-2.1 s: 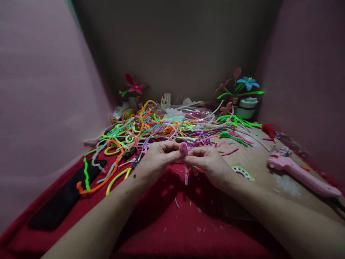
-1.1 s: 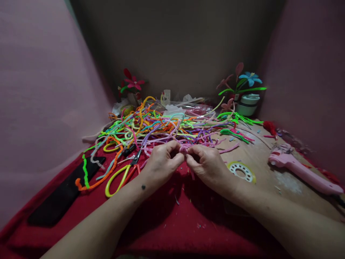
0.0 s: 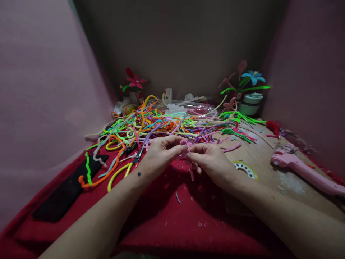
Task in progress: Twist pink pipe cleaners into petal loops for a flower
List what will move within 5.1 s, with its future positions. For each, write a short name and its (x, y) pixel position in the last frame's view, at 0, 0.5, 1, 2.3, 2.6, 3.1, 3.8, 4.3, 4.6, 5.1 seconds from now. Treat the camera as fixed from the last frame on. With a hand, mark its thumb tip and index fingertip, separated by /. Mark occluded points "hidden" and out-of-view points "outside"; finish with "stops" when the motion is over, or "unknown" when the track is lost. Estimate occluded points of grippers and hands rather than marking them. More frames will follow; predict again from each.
pink pipe cleaner petal: (185, 150) (185, 150) (186, 152) (191, 151) (189, 152) (194, 143) (195, 144) (201, 142) (197, 143) (195, 146)
left hand: (189, 147)/(190, 147) (189, 149)/(190, 150) (190, 150)/(189, 154) (190, 150)/(191, 155) (191, 149)/(193, 154) (194, 154)/(193, 151) (190, 156)/(192, 155) (187, 154)/(186, 157) (191, 152)/(191, 147) (192, 150)/(191, 147)
right hand: (186, 156)/(190, 162) (183, 156)/(189, 166) (182, 160)/(187, 167) (183, 154)/(193, 164) (181, 158)/(187, 164) (192, 145)/(193, 147) (187, 147)/(192, 154) (193, 142)/(202, 153) (190, 145)/(195, 155) (189, 147)/(194, 157)

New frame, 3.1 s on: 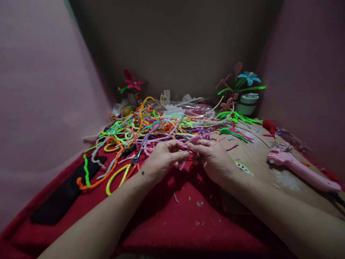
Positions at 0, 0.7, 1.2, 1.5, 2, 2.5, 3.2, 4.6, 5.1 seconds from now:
pink pipe cleaner petal: (191, 143) (192, 145) (198, 142) (194, 144) (192, 146) (192, 146) (191, 148) (191, 148) (190, 155)
left hand: (191, 154)/(190, 151) (187, 157)/(189, 155) (184, 155)/(183, 158) (188, 152)/(188, 148) (189, 150)/(188, 147) (187, 147)/(187, 150) (184, 147)/(184, 153) (177, 142)/(179, 145) (186, 158)/(181, 171)
right hand: (188, 146)/(190, 147) (184, 147)/(189, 154) (190, 142)/(199, 153) (187, 145)/(192, 155) (187, 147)/(191, 157) (188, 149)/(191, 158) (189, 150)/(195, 158) (188, 151)/(190, 159) (189, 155)/(193, 164)

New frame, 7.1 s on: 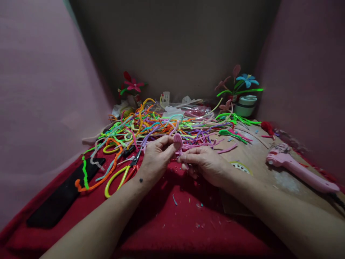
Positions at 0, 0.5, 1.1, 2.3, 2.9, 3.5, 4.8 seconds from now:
pink pipe cleaner petal: (178, 143) (179, 144) (235, 121) (243, 138) stops
long pink pipe cleaner: hidden hidden hidden (187, 143) (178, 132) (164, 119) (189, 189)
left hand: (183, 143)/(182, 149) (183, 147)/(181, 155) (230, 127)/(226, 134) (175, 143)/(174, 148) (157, 135)/(154, 140) (125, 116)/(125, 116) (190, 142)/(193, 144)
right hand: (181, 159)/(186, 166) (180, 156)/(187, 165) (175, 174)/(174, 177) (175, 168)/(171, 172) (208, 121)/(206, 126) (217, 113)/(215, 119) (185, 146)/(182, 159)

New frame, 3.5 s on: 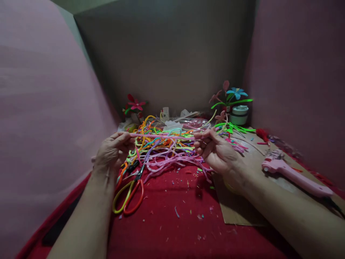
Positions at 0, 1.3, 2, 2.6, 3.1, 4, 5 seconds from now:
long pink pipe cleaner: (163, 136) (188, 200) (169, 157) (170, 164) (168, 166) (167, 146) (168, 146)
left hand: (130, 136)/(130, 136) (186, 156)/(189, 157) (150, 137)/(152, 141) (151, 134)/(155, 141) (150, 134)/(155, 140) (186, 161)/(185, 162) (181, 155)/(179, 158)
right hand: (208, 127)/(207, 134) (181, 160)/(180, 172) (181, 160)/(182, 172) (177, 172)/(178, 178) (174, 178)/(177, 183) (182, 167)/(183, 172) (178, 166)/(184, 173)

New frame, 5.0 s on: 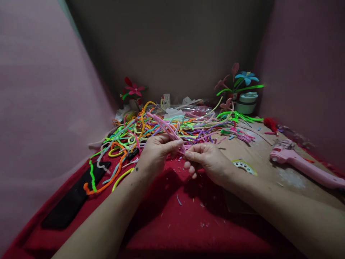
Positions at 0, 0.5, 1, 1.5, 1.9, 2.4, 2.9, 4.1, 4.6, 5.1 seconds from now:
long pink pipe cleaner: (170, 132) (175, 139) (178, 140) (182, 142) (188, 147) (183, 152) (186, 159) (181, 145) (186, 158) (187, 158)
left hand: (184, 142)/(182, 145) (185, 146)/(183, 148) (187, 148)/(186, 150) (185, 147)/(190, 149) (184, 155)/(184, 160) (186, 151)/(181, 157) (182, 155)/(183, 159) (184, 153)/(179, 159) (182, 154)/(179, 161) (184, 154)/(183, 160)
right hand: (181, 153)/(187, 161) (183, 156)/(190, 165) (184, 155)/(190, 163) (189, 152)/(189, 156) (189, 159)/(192, 164) (190, 158)/(187, 165) (185, 160)/(187, 168) (187, 154)/(182, 155) (183, 156)/(188, 169) (183, 160)/(185, 169)

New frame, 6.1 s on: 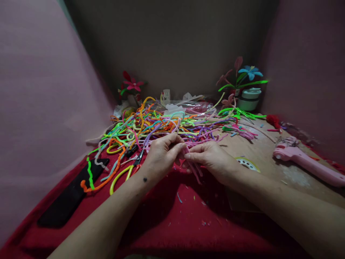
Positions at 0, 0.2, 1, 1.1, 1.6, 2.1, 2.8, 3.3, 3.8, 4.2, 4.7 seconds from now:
long pink pipe cleaner: (187, 154) (186, 153) (187, 152) (187, 151) (187, 154) (184, 153) (187, 152) (185, 149) (188, 151) (186, 159) (195, 144)
left hand: (186, 145)/(185, 150) (184, 144)/(183, 151) (186, 143)/(185, 147) (185, 141)/(184, 147) (189, 142)/(186, 152) (187, 140)/(183, 149) (191, 144)/(186, 153) (190, 142)/(185, 151) (191, 143)/(186, 151) (194, 149)/(184, 153) (190, 144)/(190, 146)
right hand: (182, 156)/(183, 163) (184, 157)/(185, 164) (184, 157)/(184, 162) (184, 157)/(183, 163) (183, 157)/(183, 167) (184, 152)/(184, 163) (185, 155)/(190, 163) (185, 157)/(187, 166) (182, 159)/(190, 163) (182, 159)/(181, 166) (190, 145)/(189, 147)

